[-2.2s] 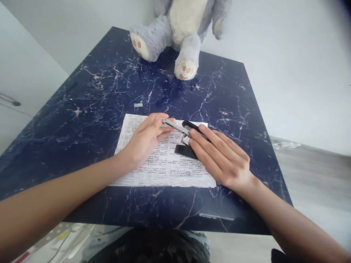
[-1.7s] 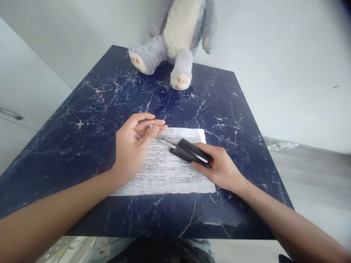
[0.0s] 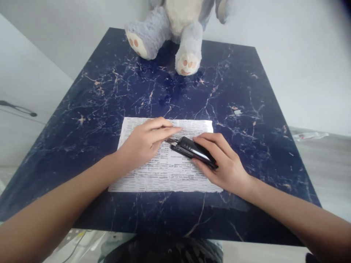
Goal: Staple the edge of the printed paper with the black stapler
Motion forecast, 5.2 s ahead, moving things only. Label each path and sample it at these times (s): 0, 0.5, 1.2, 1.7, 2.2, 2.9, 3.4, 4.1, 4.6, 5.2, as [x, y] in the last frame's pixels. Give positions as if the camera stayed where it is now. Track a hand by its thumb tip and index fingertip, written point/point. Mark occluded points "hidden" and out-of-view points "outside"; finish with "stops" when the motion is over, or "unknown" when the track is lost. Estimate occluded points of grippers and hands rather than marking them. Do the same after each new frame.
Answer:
black stapler with orange button: [194, 152] [196, 152] [208, 155] [185, 183] [245, 129] [234, 141] [232, 145] [234, 146] [223, 145] [245, 145]
strip of staples: [163, 127] [171, 140] [179, 152] hidden hidden hidden hidden hidden hidden hidden
left hand: [173, 135]/[184, 132] [176, 143]/[179, 143] [173, 161]/[183, 150] [181, 197]/[192, 172] [186, 165]/[197, 139] [181, 158]/[180, 153] [179, 154]/[178, 156] [181, 155]/[195, 153] [178, 154]/[195, 153] [183, 156]/[195, 154]
right hand: [198, 159]/[194, 140] [200, 159]/[195, 141] [212, 164]/[208, 149] [199, 192]/[188, 190] [245, 134]/[238, 121] [239, 146]/[230, 144] [237, 150]/[225, 146] [220, 150]/[215, 142] [215, 149]/[209, 144] [244, 149]/[253, 146]

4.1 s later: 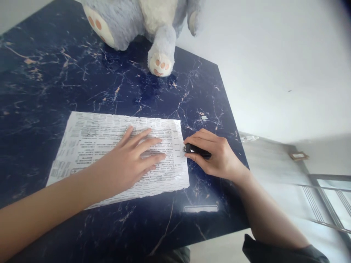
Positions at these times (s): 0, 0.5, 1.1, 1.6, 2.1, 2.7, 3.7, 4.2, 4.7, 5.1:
black stapler with orange button: [197, 151] [188, 150] [208, 150] [154, 161] [158, 162] [162, 157] [157, 171] [220, 176] [188, 183] [188, 183]
left hand: [149, 162]/[165, 158] [146, 160]/[164, 158] [151, 163]/[164, 159] [117, 113]/[137, 120] [112, 108]/[139, 120] [123, 113]/[141, 120] [149, 148]/[153, 139] [115, 112]/[124, 124] [152, 223]/[155, 223] [168, 259]/[169, 253]
right hand: [187, 154]/[182, 146] [183, 153]/[178, 148] [207, 152]/[214, 149] [159, 160]/[159, 153] [177, 167]/[163, 149] [169, 161]/[150, 140] [158, 174]/[144, 146] [210, 172]/[201, 148] [175, 131]/[179, 113] [69, 114]/[69, 91]

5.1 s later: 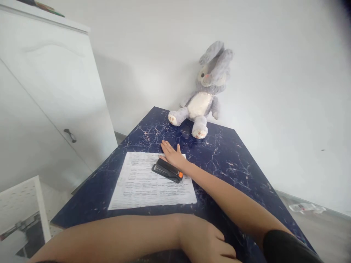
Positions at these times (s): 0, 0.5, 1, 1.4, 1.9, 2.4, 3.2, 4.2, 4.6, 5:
black stapler with orange button: [168, 170] [168, 170] [168, 170] [205, 188] [207, 192] [216, 180] [207, 184] [207, 184] [208, 185] [207, 187]
strip of staples: [236, 166] [236, 166] [236, 166] [236, 166] [236, 166] [236, 166] [236, 166] [191, 164] [175, 163] [178, 169]
left hand: outside [237, 261]/[231, 259] [202, 174]/[206, 181] [190, 160]/[195, 164] [189, 159]/[194, 163] [201, 167]/[205, 169] [231, 218]/[220, 218] [163, 146]/[164, 146] [194, 162]/[196, 162] [196, 166]/[205, 162]
right hand: [160, 155]/[159, 144] [177, 164]/[173, 151] [211, 167]/[206, 157] [223, 196]/[213, 184] [213, 198]/[209, 180] [229, 194]/[224, 184] [220, 215]/[219, 208] [237, 168]/[239, 163] [221, 190]/[219, 178] [219, 192]/[217, 182]

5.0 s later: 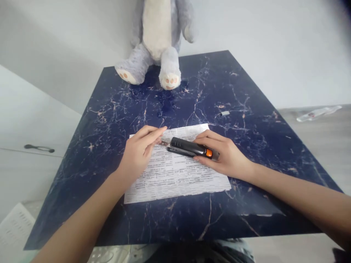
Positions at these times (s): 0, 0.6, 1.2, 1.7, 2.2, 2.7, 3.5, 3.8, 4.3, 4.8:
black stapler with orange button: [190, 149] [195, 152] [194, 151] [193, 151] [193, 151] [194, 151] [196, 146] [184, 161] [191, 159] [234, 158]
strip of staples: [152, 141] [164, 143] [166, 144] [165, 144] [164, 144] [164, 144] [168, 145] hidden hidden hidden
left hand: [159, 137]/[169, 126] [167, 144]/[172, 138] [169, 146]/[171, 143] [168, 143]/[171, 143] [167, 143]/[170, 143] [168, 145]/[170, 145] [160, 146]/[166, 144] [171, 157]/[177, 152] [168, 158]/[168, 147] [155, 141]/[164, 143]
right hand: [196, 157]/[192, 146] [197, 156]/[191, 146] [197, 156]/[191, 146] [198, 156]/[191, 146] [198, 157]/[192, 146] [197, 157]/[192, 148] [202, 150]/[197, 143] [197, 162]/[192, 151] [199, 169]/[198, 156] [240, 136]/[231, 125]

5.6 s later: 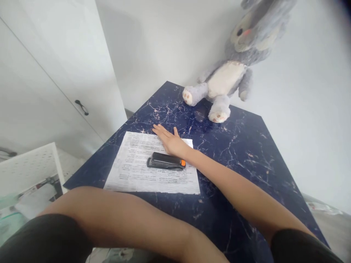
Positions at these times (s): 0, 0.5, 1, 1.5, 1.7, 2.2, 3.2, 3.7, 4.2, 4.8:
black stapler with orange button: [166, 161] [166, 161] [217, 183] [270, 170] [264, 173] [247, 176] [249, 162] [231, 170] [226, 169] [235, 163]
printed paper: [155, 162] [155, 162] [155, 162] [193, 163] [191, 167] [204, 168] stops
left hand: outside outside [216, 155]/[215, 149] [202, 144]/[200, 143] [203, 145]/[200, 143] [217, 171]/[220, 158] [220, 154]/[222, 150] [209, 140]/[215, 145] [210, 139]/[215, 143] [212, 140]/[212, 137]
right hand: [166, 140]/[153, 130] [207, 159]/[196, 150] [227, 195]/[225, 176] [270, 176]/[265, 168] [261, 179]/[257, 171] [246, 178]/[237, 165] [248, 169]/[253, 168] [247, 183]/[232, 178] [228, 174]/[221, 160] [232, 168]/[231, 162]

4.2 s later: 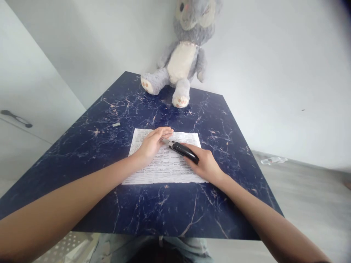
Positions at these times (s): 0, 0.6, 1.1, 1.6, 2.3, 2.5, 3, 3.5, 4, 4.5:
black stapler with orange button: [184, 152] [193, 145] [188, 149] stops
strip of staples: [116, 124] [116, 124] [116, 124] hidden hidden hidden [163, 139] [165, 143] hidden hidden
strip of staples: hidden [161, 126] [192, 130] [215, 133] [220, 132] stops
left hand: [165, 127]/[172, 130] [165, 128]/[167, 124] [190, 167]/[188, 158] [145, 119]/[146, 119] [138, 122]/[138, 119] [159, 129]/[163, 126] [170, 141]/[173, 138] [170, 145]/[173, 144] [172, 145]/[173, 150] [173, 147]/[173, 150]
right hand: [187, 156]/[179, 144] [191, 150]/[190, 144] [187, 173]/[184, 165] [215, 131]/[218, 133] [217, 140]/[216, 144] [191, 173]/[195, 174] [190, 156]/[187, 143] [191, 156]/[188, 146] stops

